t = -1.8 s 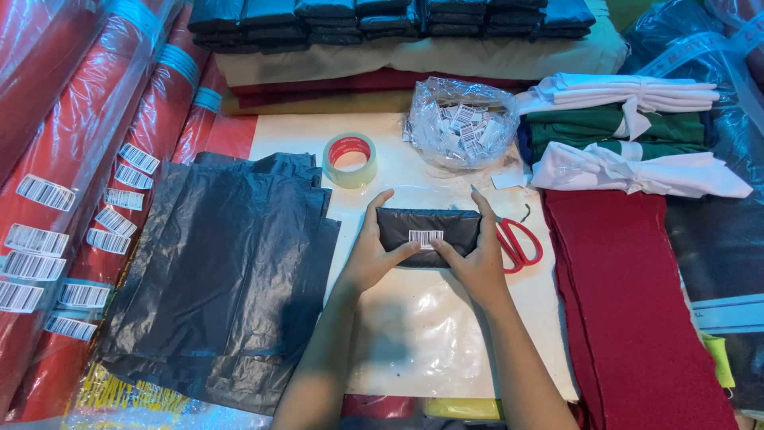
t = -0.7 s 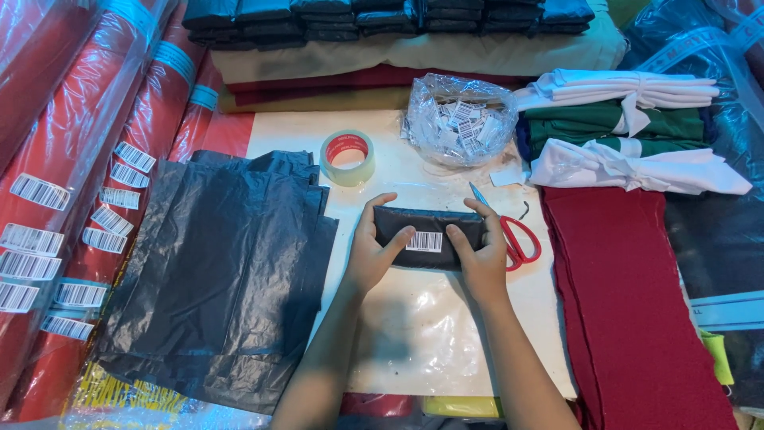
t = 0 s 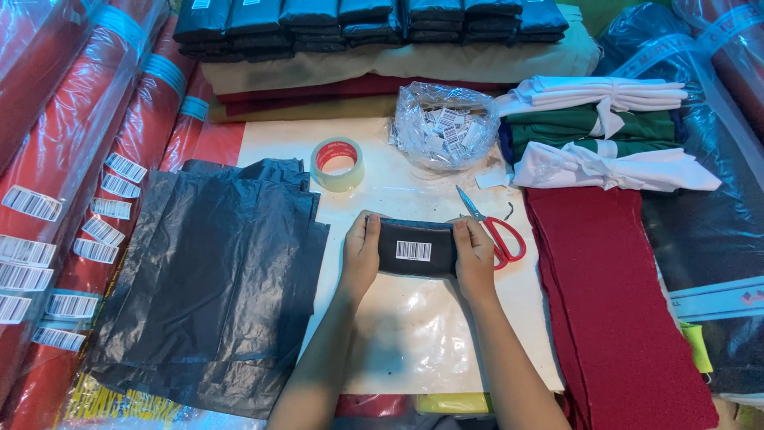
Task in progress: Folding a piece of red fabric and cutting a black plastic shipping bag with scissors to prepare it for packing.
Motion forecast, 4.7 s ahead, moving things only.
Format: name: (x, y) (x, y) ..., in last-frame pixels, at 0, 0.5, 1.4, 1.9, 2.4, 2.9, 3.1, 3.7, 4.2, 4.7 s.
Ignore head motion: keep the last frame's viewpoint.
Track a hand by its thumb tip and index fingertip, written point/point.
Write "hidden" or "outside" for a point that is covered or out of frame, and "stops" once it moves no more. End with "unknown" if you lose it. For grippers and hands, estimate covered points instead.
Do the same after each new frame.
black wrapped package with barcode label: (415, 248) (441, 226) (421, 220) (449, 163) (552, 78) (571, 16) (562, 6) outside outside outside
left hand: (372, 216)/(393, 236) (393, 225)/(403, 224) (403, 227)/(409, 225) (415, 210)/(421, 215) (491, 191)/(495, 195) (491, 198)/(494, 203) stops
right hand: (457, 218)/(443, 228) (462, 220)/(471, 211) (418, 241)/(425, 218) (462, 191)/(464, 178) (551, 124)/(555, 112) (569, 62)/(588, 55) (573, 40)/(594, 27) (554, 36)/(582, 30) (543, 37)/(562, 13) (554, 44)/(562, 30)

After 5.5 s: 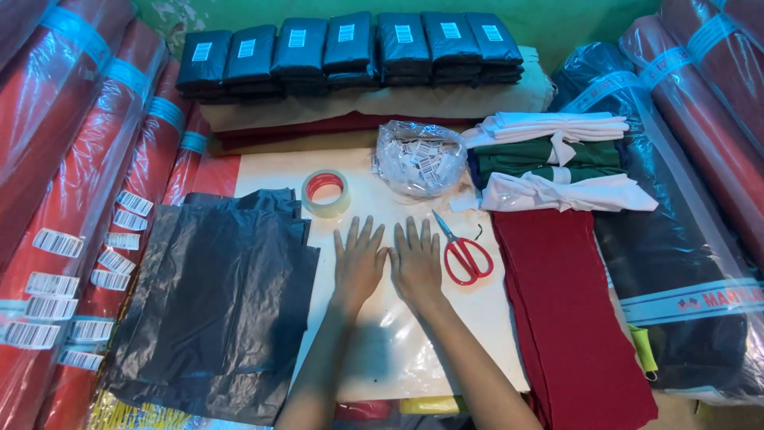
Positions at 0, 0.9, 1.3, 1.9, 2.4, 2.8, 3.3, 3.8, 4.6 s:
dark red fabric strip: (567, 313) (567, 313) (567, 313) (567, 313) (584, 325) (579, 317) (440, 287) (428, 280) (398, 287)
left hand: (387, 246)/(385, 227) (374, 239)/(378, 233) (363, 239)/(365, 233) (370, 241)/(372, 239) (369, 242)/(372, 240) (376, 241)/(381, 236) (330, 228)/(349, 225) (338, 232)/(344, 227) (372, 246)/(374, 230)
right hand: (389, 246)/(395, 226) (391, 244)/(407, 224) (396, 244)/(406, 226) (492, 236)/(496, 231) (480, 240)/(520, 234) (461, 232)/(503, 217) (347, 288)/(339, 264) (415, 243)/(418, 232) (433, 233)/(441, 213)

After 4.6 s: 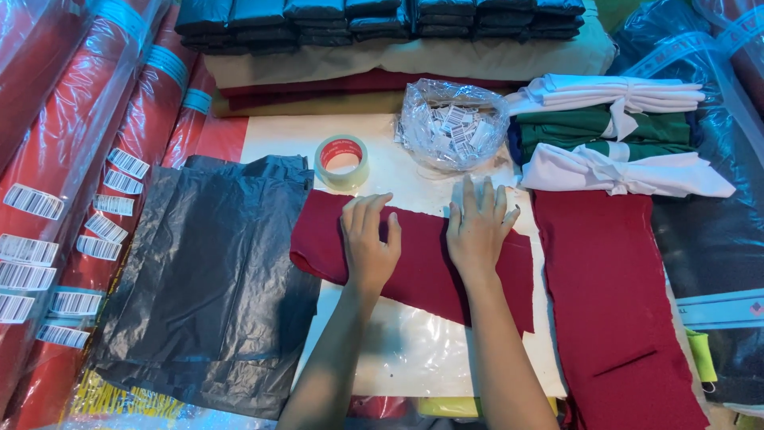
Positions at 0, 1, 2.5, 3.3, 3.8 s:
small white label scrap: (446, 211) (419, 205) (395, 217) (408, 217) (408, 224)
left hand: (390, 214)/(394, 196) (409, 220)/(402, 192) (383, 212)/(394, 201) (405, 214)/(412, 223) (407, 225)/(411, 227)
right hand: (456, 204)/(465, 183) (432, 210)/(430, 193) (406, 222)/(410, 216) (402, 228)/(406, 223) (405, 227)/(406, 229)

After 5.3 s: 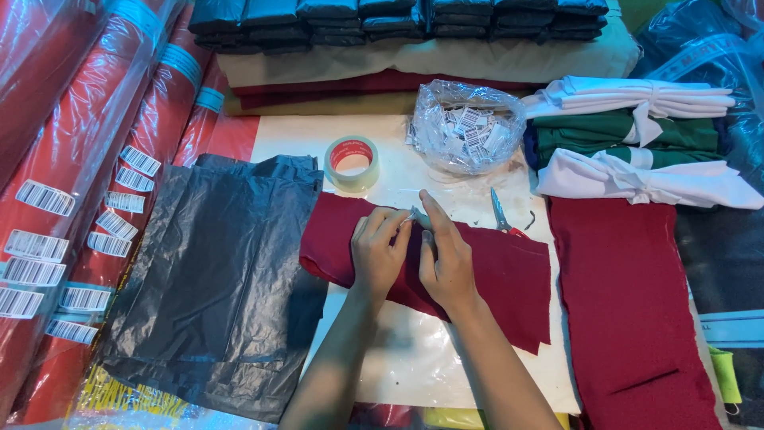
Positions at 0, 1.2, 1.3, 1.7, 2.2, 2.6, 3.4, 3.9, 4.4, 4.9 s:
dark red fabric strip: (426, 265) (426, 265) (426, 265) (426, 265) (426, 265) (426, 265) (424, 258) (433, 249) stops
small white label scrap: (418, 217) (410, 222) (412, 220) (417, 228) (426, 224) (510, 182) (504, 177) stops
left hand: (409, 218)/(412, 211) (415, 216)/(416, 214) (415, 219)/(413, 213) (418, 225)/(414, 217) (400, 209)/(413, 213) (419, 225)/(422, 224) (341, 209)/(329, 196) (337, 215)/(321, 200) (315, 207)/(316, 195) (315, 208)/(305, 192)
right hand: (430, 232)/(422, 198) (447, 221)/(449, 197) (424, 223)/(425, 210) (429, 224)/(429, 218) (436, 225)/(434, 223) (518, 183)/(525, 183) (504, 234)/(520, 230) (545, 205)/(545, 206) (522, 222)/(544, 198) (527, 219)/(542, 212)

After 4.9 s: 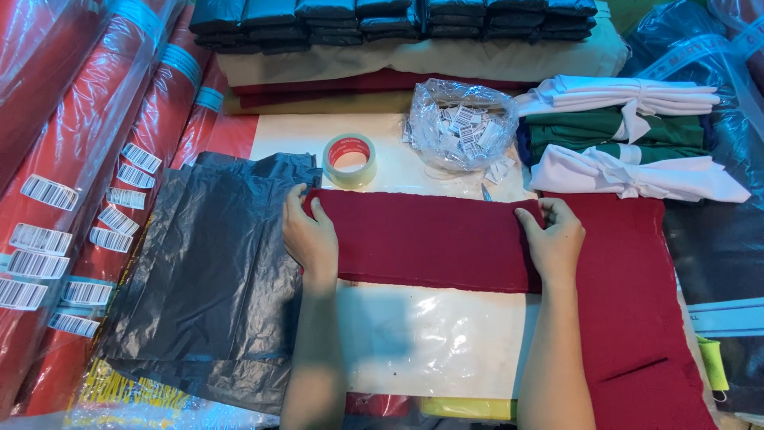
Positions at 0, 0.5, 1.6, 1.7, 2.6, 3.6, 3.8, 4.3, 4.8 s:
dark red fabric strip: (426, 240) (416, 235) (401, 232) (398, 233) (372, 234) (353, 234) (353, 235) (395, 231) (396, 234)
left hand: (314, 202)/(304, 186) (312, 198)/(302, 177) (284, 220)/(280, 208) (275, 225)/(267, 213) (441, 231)/(428, 198) (437, 223)/(424, 191) (436, 219)/(435, 191) (425, 215)/(406, 189) (463, 255)/(471, 236)
right hand: (521, 212)/(535, 205) (514, 211)/(529, 197) (498, 213)/(517, 195) (494, 215)/(513, 196) (510, 198)/(517, 197) (456, 220)/(469, 215) (442, 226)/(457, 225) (495, 213)/(503, 206) (491, 218)/(494, 212)

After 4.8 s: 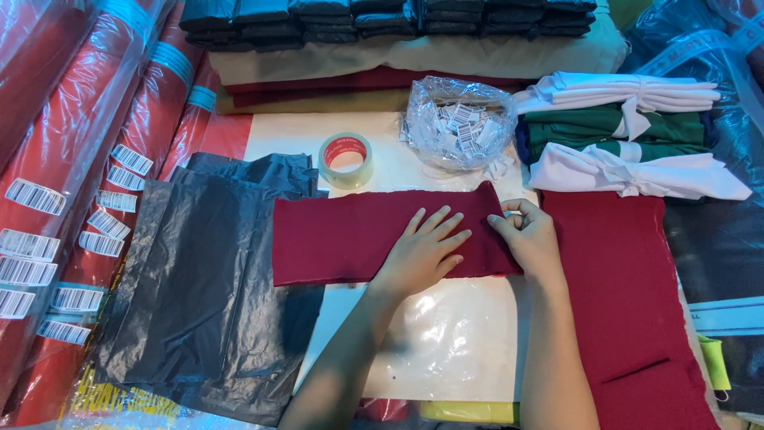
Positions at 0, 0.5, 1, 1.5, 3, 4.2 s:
dark red fabric strip: (394, 236) (376, 237) stops
left hand: (462, 257)/(469, 237) (444, 227)/(453, 202) (450, 230)/(454, 217) (429, 228)/(441, 213) (430, 233)/(437, 215) (427, 232)/(432, 214)
right hand: (490, 219)/(494, 213) (452, 229)/(456, 216) (456, 227)/(450, 214) (470, 214)/(465, 202) (474, 206)/(488, 179) (448, 219)/(444, 199)

